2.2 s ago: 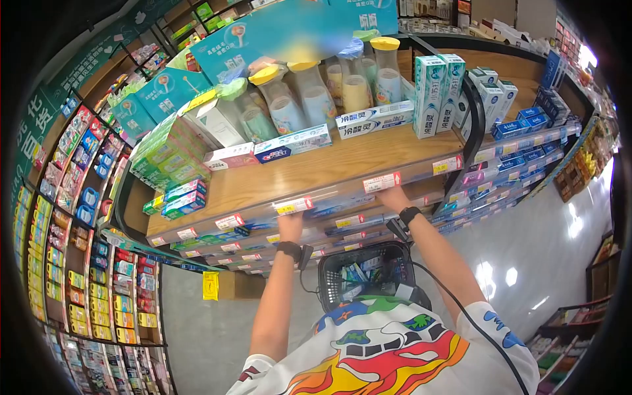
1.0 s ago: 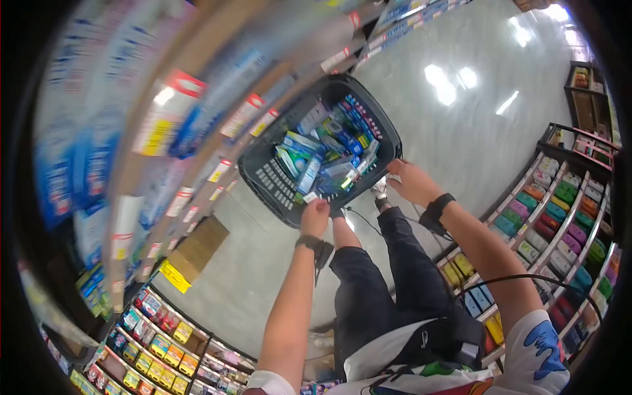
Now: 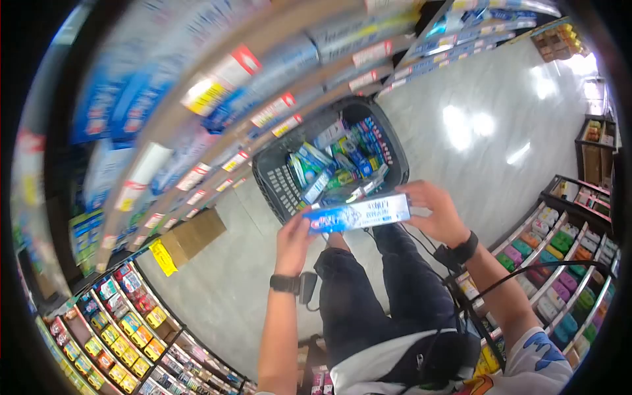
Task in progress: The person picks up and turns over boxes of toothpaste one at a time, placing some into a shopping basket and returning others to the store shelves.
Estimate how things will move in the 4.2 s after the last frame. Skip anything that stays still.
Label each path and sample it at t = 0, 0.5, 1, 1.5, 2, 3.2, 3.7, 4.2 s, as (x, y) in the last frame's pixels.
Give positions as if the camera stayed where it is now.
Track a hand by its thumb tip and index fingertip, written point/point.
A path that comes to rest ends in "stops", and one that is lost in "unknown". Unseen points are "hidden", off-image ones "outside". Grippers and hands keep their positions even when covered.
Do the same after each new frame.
blue and white Crest toothpaste box: (357, 213) outside outside (84, 262) (75, 208) (95, 180) (100, 177) (100, 177)
left hand: (306, 219)/(310, 208) (230, 384)/(191, 338) (184, 373)/(158, 334) (97, 267)/(84, 252) (83, 239)/(66, 230) (92, 191)/(87, 178) (131, 274)/(125, 262) (327, 231)/(326, 228)
right hand: (403, 217)/(402, 190) (465, 380)/(518, 329) outside/(530, 362) (95, 314)/(49, 273) (85, 190)/(67, 170) (100, 192)/(95, 166) (166, 277)/(161, 253) (412, 194)/(413, 183)

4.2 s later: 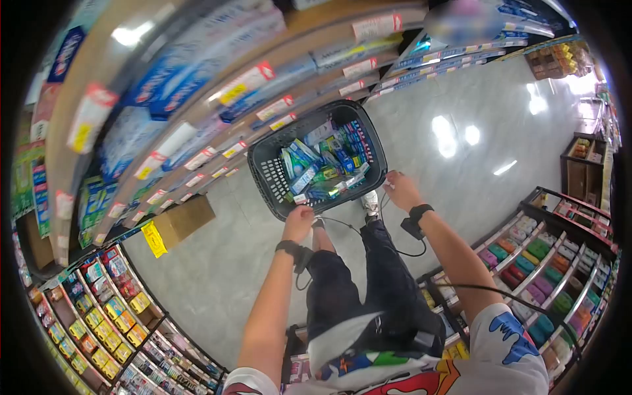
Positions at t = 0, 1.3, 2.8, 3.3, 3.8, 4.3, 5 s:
green and blue Darlie toothpaste box: hidden (322, 272) (76, 244) (85, 226) (99, 204) stops
left hand: (311, 213)/(310, 211) (272, 296)/(255, 276) (81, 256)/(70, 249) (80, 236)/(75, 231) (84, 211)/(88, 204) (85, 211)/(86, 202) (92, 242)/(83, 239)
right hand: (386, 186)/(387, 177) (398, 269)/(381, 251) (87, 239)/(76, 220) (89, 212)/(86, 198) (122, 153)/(125, 143) (94, 179)/(100, 167) (359, 195)/(356, 188)

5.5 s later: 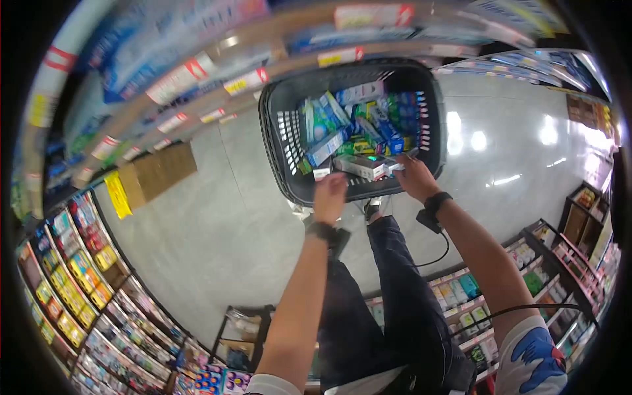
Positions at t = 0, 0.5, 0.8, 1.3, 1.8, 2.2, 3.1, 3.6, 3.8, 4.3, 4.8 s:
green, blue and pink Darlie toothpaste box: hidden (363, 131) (359, 143) (362, 315) hidden hidden hidden hidden hidden hidden hidden
left hand: (343, 181)/(342, 176) (368, 165)/(369, 161) (355, 165)/(355, 166) (282, 320)/(292, 279) unknown
right hand: (396, 172)/(399, 161) (374, 145)/(380, 142) (368, 155)/(376, 149) (451, 337)/(452, 309) unknown

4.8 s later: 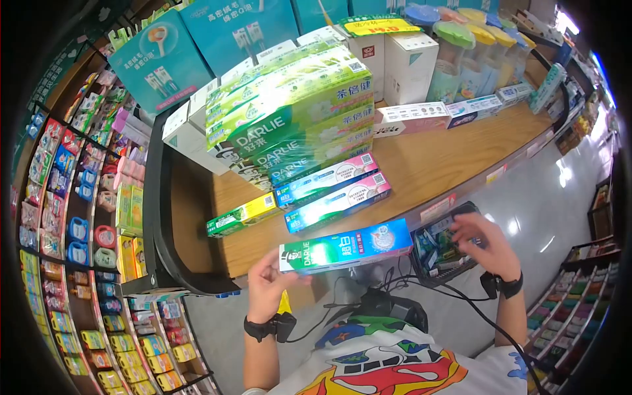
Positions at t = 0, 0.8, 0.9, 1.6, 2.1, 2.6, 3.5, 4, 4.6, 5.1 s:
green, blue and pink Darlie toothpaste box: (346, 248) (373, 241) (371, 247) (367, 230) (356, 226) (351, 223) (340, 206) (348, 227) (342, 207) (347, 219)
left hand: (298, 274)/(293, 246) (317, 280)/(315, 257) (333, 290)/(338, 259) (349, 275)/(348, 238) (349, 276)/(342, 229) (321, 258)/(316, 230) (349, 264)/(332, 224) (300, 258)/(297, 224) (332, 269)/(333, 237) (321, 245)/(299, 218)
right hand: (462, 250)/(457, 219) (417, 229)/(411, 191) (407, 226)/(396, 186) (388, 259)/(388, 203) (380, 273)/(380, 208) (392, 229)/(396, 194) (370, 265)/(367, 218) (408, 226)/(409, 210) (379, 279)/(380, 210) (403, 250)/(398, 212)

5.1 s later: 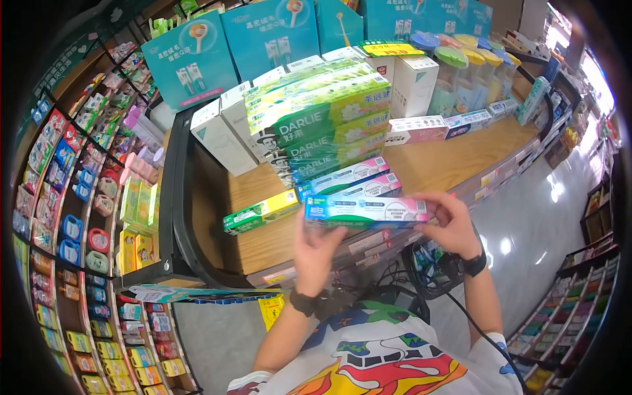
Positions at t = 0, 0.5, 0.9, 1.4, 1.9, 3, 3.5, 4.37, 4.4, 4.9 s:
pink and white Crest toothpaste box: hidden hidden hidden hidden (463, 263) (487, 259) (534, 240) (541, 253) (540, 253) (541, 236)
left hand: (346, 230)/(325, 207) (321, 241)/(309, 225) (323, 241)/(316, 237) (429, 277)/(425, 286) (451, 283)/(450, 286) (462, 264)/(460, 264) (509, 252)/(503, 237) (521, 273)/(514, 257) (521, 273)/(514, 257) (517, 264)/(506, 249)
right hand: (419, 231)/(413, 196) (406, 208)/(396, 194) (435, 226)/(435, 208) (506, 235)/(502, 235) (482, 266)/(481, 266) (504, 260)/(501, 247) (549, 251)/(550, 230) (551, 257)/(556, 233) (551, 257)/(556, 233) (555, 233)/(550, 211)

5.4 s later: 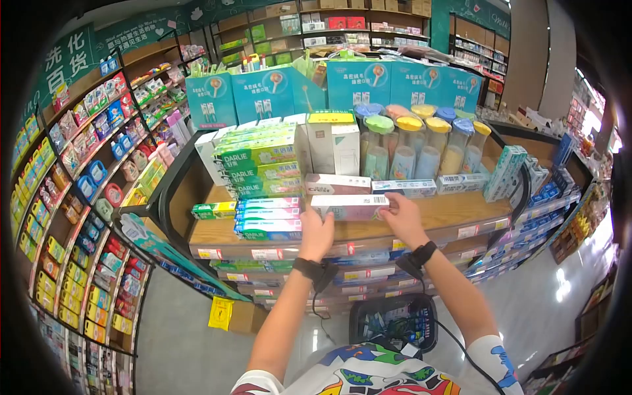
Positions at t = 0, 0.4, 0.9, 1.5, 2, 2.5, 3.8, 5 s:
purple and white toothpaste box: (419, 337) (419, 337) (419, 337) (419, 337) (415, 339) (411, 345) (453, 327) (466, 311)
left hand: (331, 215)/(314, 205) (335, 204)/(305, 201) (371, 272)/(377, 264) (395, 343)/(394, 345) (408, 343)/(408, 343) (399, 350)/(397, 352) (429, 332)/(427, 324) (429, 325)/(422, 312)
right hand: (381, 213)/(385, 198) (366, 209)/(373, 193) (452, 288)/(447, 285) (429, 344)/(429, 342) (410, 348)/(414, 346) (406, 351)/(411, 348) (475, 339)/(481, 322) (496, 313)/(496, 294)

